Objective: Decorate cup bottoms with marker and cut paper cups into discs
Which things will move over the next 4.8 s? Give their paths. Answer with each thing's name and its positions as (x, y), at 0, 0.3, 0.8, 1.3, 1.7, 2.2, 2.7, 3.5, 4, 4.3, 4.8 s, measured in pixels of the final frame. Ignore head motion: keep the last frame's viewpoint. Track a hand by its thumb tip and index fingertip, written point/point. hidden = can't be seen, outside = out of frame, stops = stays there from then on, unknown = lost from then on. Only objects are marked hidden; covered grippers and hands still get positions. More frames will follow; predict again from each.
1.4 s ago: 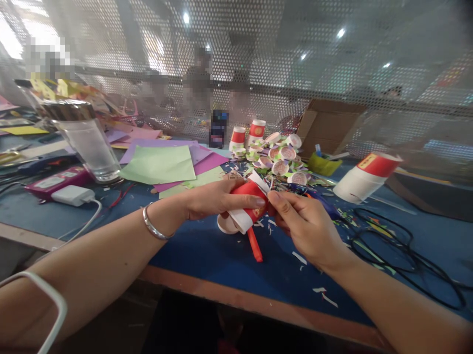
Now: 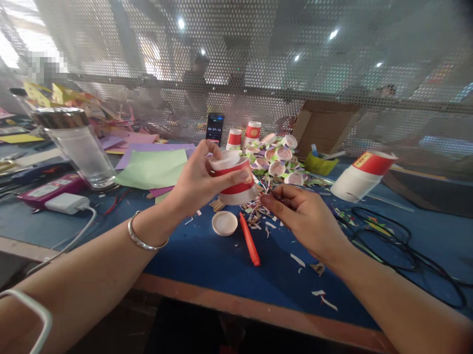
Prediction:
red and white paper cup: (234, 179) (263, 184) (269, 186) (261, 158) (269, 160) (279, 166) (279, 166) (276, 164) (265, 155) (263, 171) (268, 184)
dark red-handled scissors: (260, 196) (302, 177) (320, 169) (270, 192) (270, 194) (272, 201) (273, 201) (274, 200) (269, 190) (309, 173) (301, 176)
left hand: (252, 175)/(221, 162) (266, 184)/(239, 181) (258, 182)/(252, 171) (241, 162)/(239, 163) (246, 167)/(245, 166) (253, 176)/(253, 175) (253, 177)/(253, 173) (251, 176)/(248, 169) (247, 171)/(238, 159) (239, 173)/(240, 160) (249, 179)/(255, 171)
right hand: (258, 197)/(268, 209) (279, 183)/(292, 193) (299, 171)/(305, 180) (270, 191)/(266, 213) (270, 192)/(271, 216) (271, 191)/(277, 218) (272, 192)/(279, 221) (272, 190)/(279, 218) (267, 190)/(274, 214) (294, 178)/(301, 191) (286, 184)/(292, 196)

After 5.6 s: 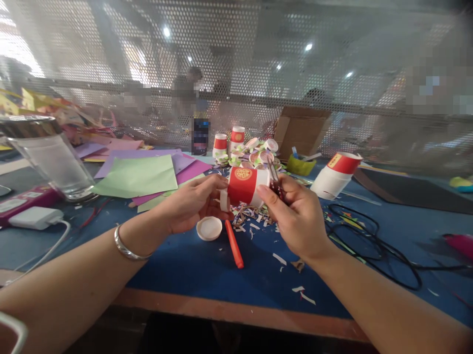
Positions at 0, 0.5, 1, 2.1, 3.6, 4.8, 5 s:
red and white paper cup: (247, 186) (239, 187) (236, 187) (235, 158) (241, 166) hidden hidden
dark red-handled scissors: (275, 182) (273, 184) (263, 198) (245, 189) (248, 193) hidden hidden
left hand: (229, 185)/(229, 190) (227, 182)/(228, 188) (224, 194)/(221, 187) (228, 174)/(221, 169) (242, 188)/(231, 183) (198, 159)/(196, 160) (200, 161)/(198, 160)
right hand: (259, 187)/(273, 204) (257, 189)/(270, 207) (249, 200)/(259, 211) (243, 196)/(249, 204) (242, 200)/(250, 211) (245, 189)/(241, 184) (257, 183)/(250, 175)

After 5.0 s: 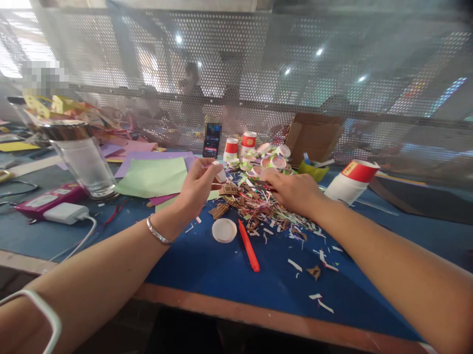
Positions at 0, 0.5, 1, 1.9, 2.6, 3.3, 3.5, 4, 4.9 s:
red and white paper cup: hidden (359, 144) (367, 165) (367, 169) stops
dark red-handled scissors: hidden (380, 131) hidden hidden (265, 189) (275, 188) (270, 189) (268, 188) (262, 191)
white cup bottom disc: (220, 175) (223, 174) (227, 180) (244, 194) (252, 194) (254, 198) (253, 205) (252, 202) (250, 207)
left hand: (220, 165)/(218, 165) (223, 166)/(221, 165) (228, 171)/(226, 171) (244, 187)/(247, 185) (259, 203)/(255, 189) (265, 205)/(257, 203) (263, 194)/(251, 216) (253, 184)/(253, 205) (253, 200)/(255, 207)
right hand: (273, 188)/(265, 180) (373, 142)/(376, 137) (380, 155)/(384, 155) unknown

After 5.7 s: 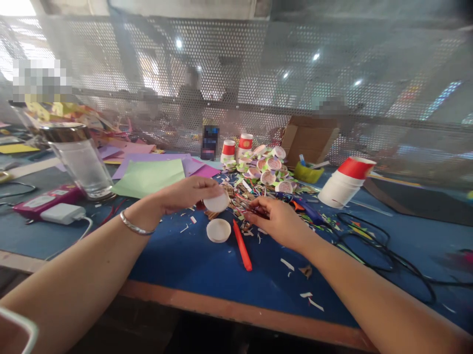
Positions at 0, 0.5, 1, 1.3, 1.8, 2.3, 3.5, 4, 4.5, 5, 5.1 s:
dark red-handled scissors: (248, 204) (254, 192) (255, 194) (251, 202) (249, 218) (248, 218) (253, 228) stops
white cup bottom disc: (218, 231) (218, 231) (226, 231) (231, 189) (229, 180) (229, 167) (254, 193) (255, 195) (250, 200) stops
white cup bottom disc: (217, 202) (213, 227) (213, 225) (216, 189) (215, 183) (217, 173) (235, 197) (232, 197) (231, 204) stops
left hand: (226, 191)/(218, 202) (223, 223)/(219, 227) (225, 216)/(227, 223) (224, 180)/(225, 185) (220, 173)/(220, 182) (220, 166)/(223, 172) (240, 186)/(242, 193) (235, 187)/(239, 190) (242, 192)/(241, 196) (246, 189)/(242, 195) (252, 189)/(247, 196)
right hand: (242, 213)/(248, 213) (254, 197)/(256, 198) (253, 200)/(256, 199) (250, 207)/(254, 206) (249, 225)/(252, 223) (251, 225)/(252, 220) (247, 206)/(254, 187) (251, 209)/(258, 185) (246, 214)/(250, 191) stops

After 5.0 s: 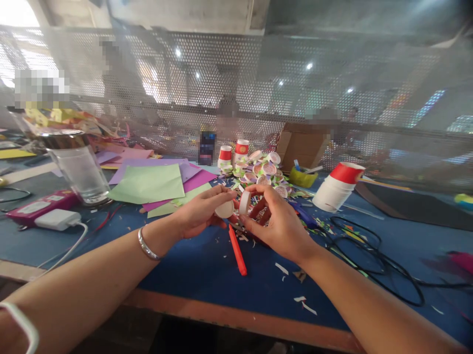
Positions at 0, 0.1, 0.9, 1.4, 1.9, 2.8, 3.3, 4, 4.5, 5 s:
white cup bottom disc: (225, 208) (227, 210) (229, 203) (229, 203) (235, 210) (240, 208) (243, 205) (245, 198) stops
left hand: (240, 194)/(237, 200) (245, 194)/(242, 201) (252, 203)/(247, 193) (253, 208)/(246, 193) (251, 221)/(245, 187) (246, 202)/(248, 194) (249, 205)/(247, 191) (250, 212)/(248, 186) (248, 214)/(246, 187) (248, 215)/(249, 187)
right hand: (241, 218)/(246, 194) (240, 218)/(245, 194) (239, 221)/(241, 197) (239, 222)/(240, 198) (236, 230)/(233, 203) (240, 224)/(240, 194) (242, 220)/(242, 191) (243, 217)/(245, 189) (247, 215)/(248, 186) (250, 215)/(248, 187)

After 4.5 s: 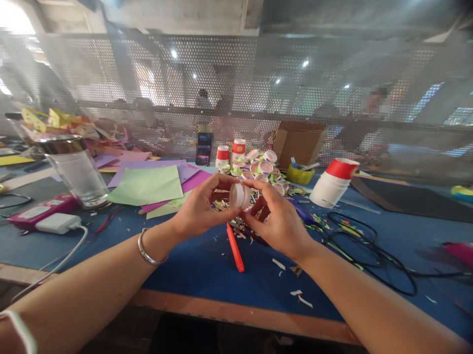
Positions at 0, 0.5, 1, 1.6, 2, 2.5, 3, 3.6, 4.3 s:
white cup bottom disc: (236, 196) (238, 197) (238, 195) (235, 197) (232, 194) (232, 198) (232, 199) (221, 186) (221, 190)
left hand: (243, 211)/(240, 185) (242, 213)/(243, 185) (244, 208)/(241, 184) (244, 210)/(240, 186) (238, 209)/(232, 179) (235, 210)/(239, 185) (235, 214)/(239, 188) (222, 191)/(224, 175) (224, 185)/(227, 177)
right hand: (242, 212)/(242, 185) (245, 213)/(242, 186) (245, 211)/(244, 185) (244, 211)/(242, 187) (246, 211)/(243, 186) (240, 209)/(241, 190) (243, 209)/(241, 190) (248, 201)/(250, 187) (249, 202)/(249, 189)

